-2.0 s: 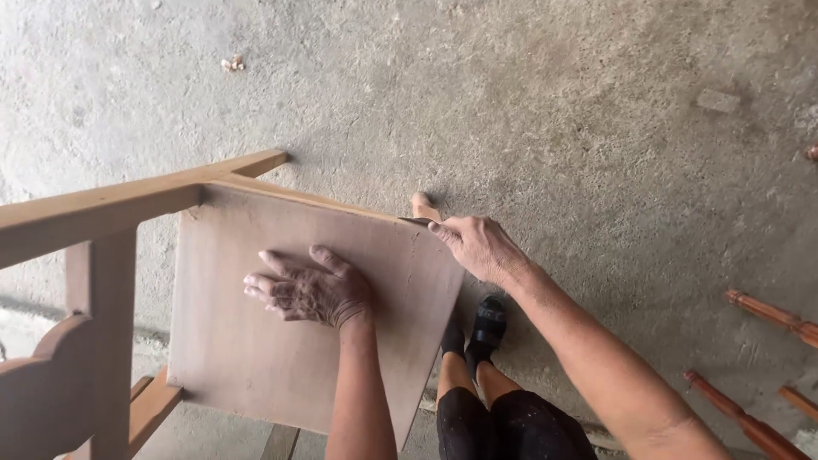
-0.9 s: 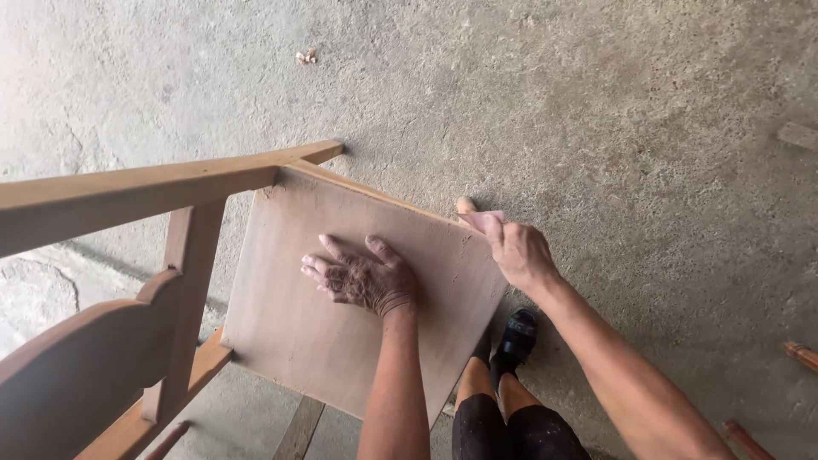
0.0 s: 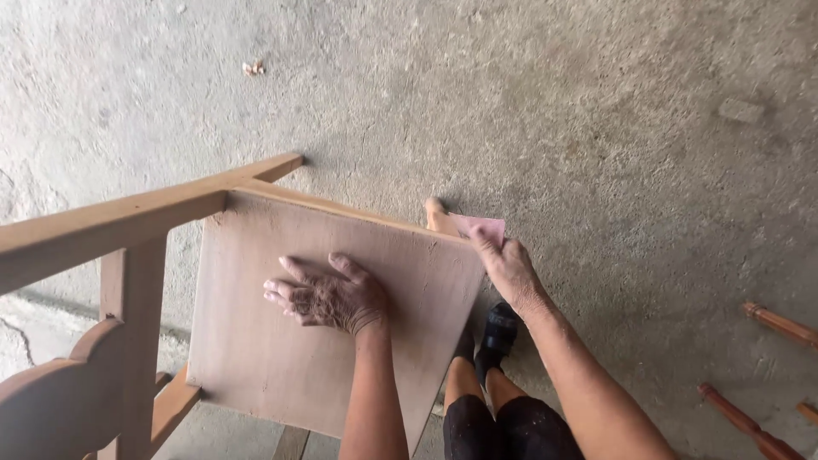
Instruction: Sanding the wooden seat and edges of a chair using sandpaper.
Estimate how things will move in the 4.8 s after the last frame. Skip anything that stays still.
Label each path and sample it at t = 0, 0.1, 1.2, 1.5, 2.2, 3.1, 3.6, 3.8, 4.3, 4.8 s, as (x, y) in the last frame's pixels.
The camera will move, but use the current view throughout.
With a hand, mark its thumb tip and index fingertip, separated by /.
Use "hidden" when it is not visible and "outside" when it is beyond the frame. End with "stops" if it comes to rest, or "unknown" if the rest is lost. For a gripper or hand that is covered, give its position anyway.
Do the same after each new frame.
sandpaper sheet, pinkish-red with white printed back: (479, 230) (478, 226) (500, 229) (489, 224) (497, 253) (478, 243) (490, 226) (497, 240) (418, 227) (376, 232)
left hand: (334, 249)/(280, 257) (331, 250)/(279, 259) (329, 253)/(275, 264) (327, 253)/(275, 262) (326, 250)/(275, 259) (329, 254)/(278, 264) (328, 256)/(275, 267) (325, 256)/(270, 267) (320, 266)/(263, 276) (329, 275)/(273, 279)
right hand: (480, 231)/(493, 268) (478, 229)/(484, 261) (500, 235)/(484, 241) (492, 233)/(478, 246) (497, 253)/(481, 225) (478, 243)/(478, 213) (490, 229)/(478, 242) (496, 244)/(495, 234) (414, 227)/(434, 245) (373, 238)/(346, 222)

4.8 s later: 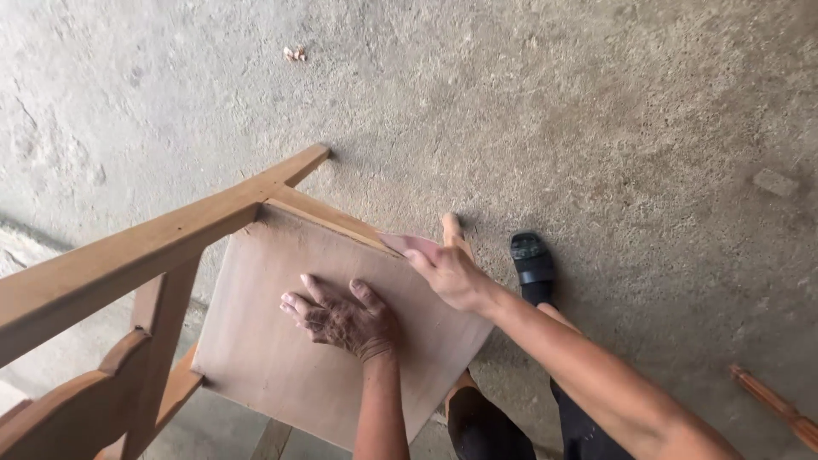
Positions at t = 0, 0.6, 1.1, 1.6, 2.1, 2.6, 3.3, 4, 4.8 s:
sandpaper sheet, pinkish-red with white printed back: (412, 245) (450, 264) (470, 270) (452, 260) (408, 241) (391, 235) (368, 228) (319, 207) (392, 244)
left hand: (354, 277)/(300, 277) (356, 278)/(302, 279) (358, 277)/(303, 278) (360, 279)/(306, 280) (363, 277)/(309, 279) (366, 282)/(311, 282) stops
right hand: (409, 252)/(383, 234) (457, 286)/(429, 268) (462, 289)/(437, 273) (446, 285)/(421, 271) (407, 255)/(379, 243) (396, 247)/(364, 236) (360, 247)/(332, 225) (311, 219)/(274, 206) (380, 253)/(357, 235)

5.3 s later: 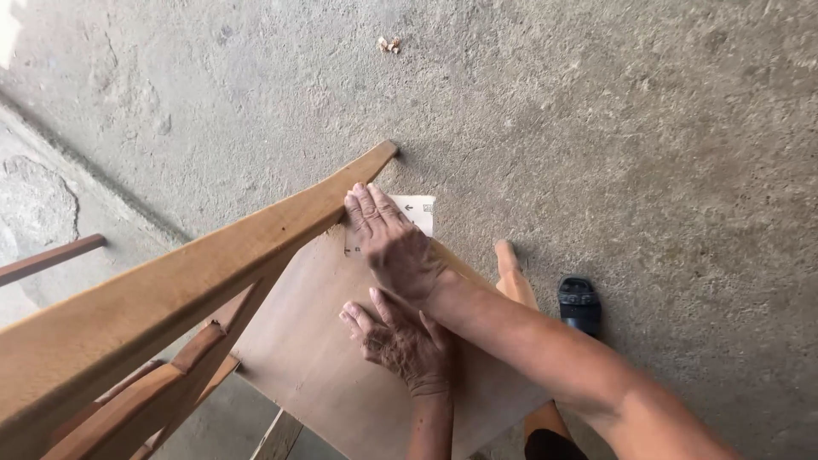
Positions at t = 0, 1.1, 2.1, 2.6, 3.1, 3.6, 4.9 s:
sandpaper sheet, pinkish-red with white printed back: (403, 217) (398, 238) (505, 293) (511, 296) (500, 279) (463, 249) (507, 257)
left hand: (424, 311)/(369, 297) (423, 316)/(368, 301) (427, 312)/(371, 297) (423, 310)/(367, 295) (427, 298)/(372, 282) (429, 292)/(377, 279) (431, 288)/(387, 273)
right hand: (368, 218)/(355, 196) (388, 246)/(373, 225) (499, 293)/(475, 286) (514, 290)/(491, 292) (470, 288)/(454, 262) (451, 271)/(425, 246) (493, 272)/(462, 250)

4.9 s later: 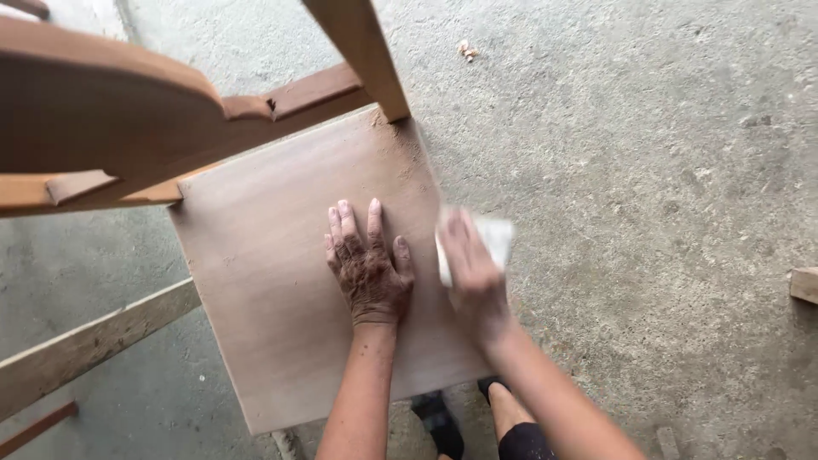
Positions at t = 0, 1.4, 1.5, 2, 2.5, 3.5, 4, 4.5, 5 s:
sandpaper sheet, pinkish-red with white printed back: (478, 245) (503, 302) (487, 261) (493, 278) (502, 319) (526, 318) (489, 316) (465, 322) (493, 314)
left hand: (400, 240)/(373, 204) (426, 287)/(394, 254) (427, 287)/(394, 253) (427, 294)/(394, 259) (431, 298)/(396, 263) (387, 314)/(369, 280) (312, 324)/(270, 316) (313, 327)/(276, 318) (311, 329)/(277, 320)
right hand: (459, 254)/(447, 220) (481, 297)/(473, 277) (467, 255)/(458, 236) (479, 276)/(466, 250) (510, 307)/(500, 299) (512, 353)/(477, 341) (489, 349)/(448, 347) (473, 355)/(435, 352) (499, 348)/(459, 349)

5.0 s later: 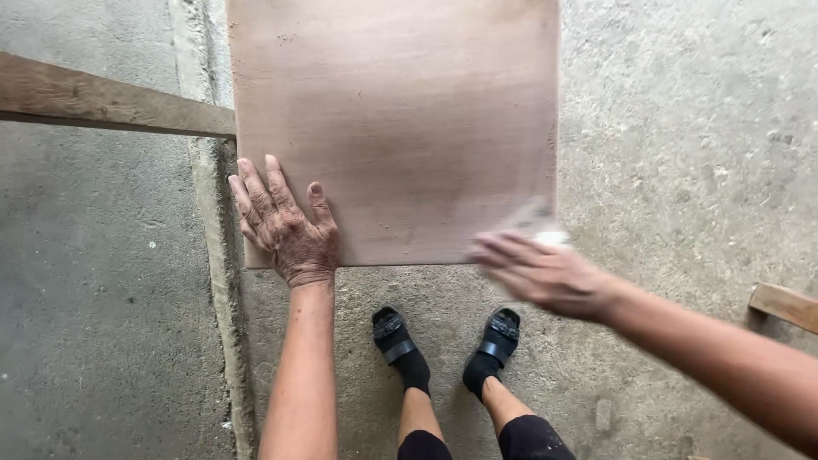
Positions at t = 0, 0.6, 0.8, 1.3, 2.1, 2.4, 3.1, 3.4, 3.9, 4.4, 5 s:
sandpaper sheet, pinkish-red with white printed back: (527, 233) (486, 226) (454, 225) (455, 224) (401, 226) (539, 234) (320, 223) (425, 263) (386, 236) (322, 223) (542, 280)
left hand: (313, 181)/(267, 156) (295, 166)/(241, 145) (289, 179)/(252, 145) (269, 169)/(263, 145) (290, 164)/(288, 171) (244, 143)/(265, 152) (294, 174)/(329, 135) (306, 153)/(330, 132) (291, 165)/(328, 122) (291, 195)/(318, 141) (270, 189)/(290, 133)
right hand: (515, 271)/(475, 260) (465, 255)/(431, 241) (442, 262)/(402, 246) (437, 257)/(410, 244) (393, 247)/(367, 243) (508, 272)/(478, 247) (303, 255)/(284, 252) (416, 313)/(370, 271) (353, 247)/(325, 247) (295, 245)/(268, 251) (492, 284)/(466, 285)

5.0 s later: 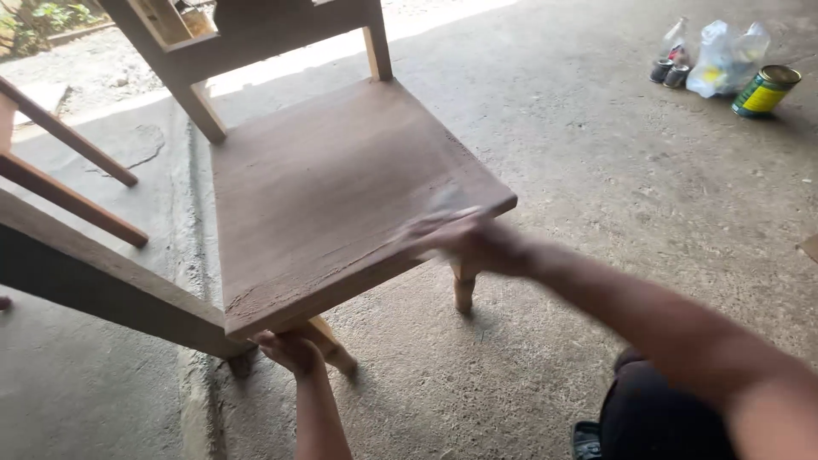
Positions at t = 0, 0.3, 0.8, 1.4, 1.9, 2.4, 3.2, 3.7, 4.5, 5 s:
sandpaper sheet, pinkish-red with white printed back: (437, 215) (448, 217) (444, 235) (426, 237) (443, 222) (444, 222) (538, 201) (358, 309) (463, 232) (450, 235)
left hand: (251, 342)/(269, 313) (257, 342)/(262, 311) (302, 251)/(266, 261) (292, 256)/(272, 269) (287, 256)/(261, 268) (286, 250)/(256, 261) (401, 351)/(374, 325) (346, 319)/(354, 325) (484, 308)/(508, 242) (471, 281)/(491, 243)
right hand: (422, 256)/(396, 252) (430, 238)/(407, 249) (434, 258)/(406, 266) (421, 264)/(397, 275) (439, 255)/(409, 268) (439, 259)/(411, 261) (549, 201)/(534, 200) (450, 294)/(443, 316) (492, 217)/(475, 229) (499, 218)/(481, 224)

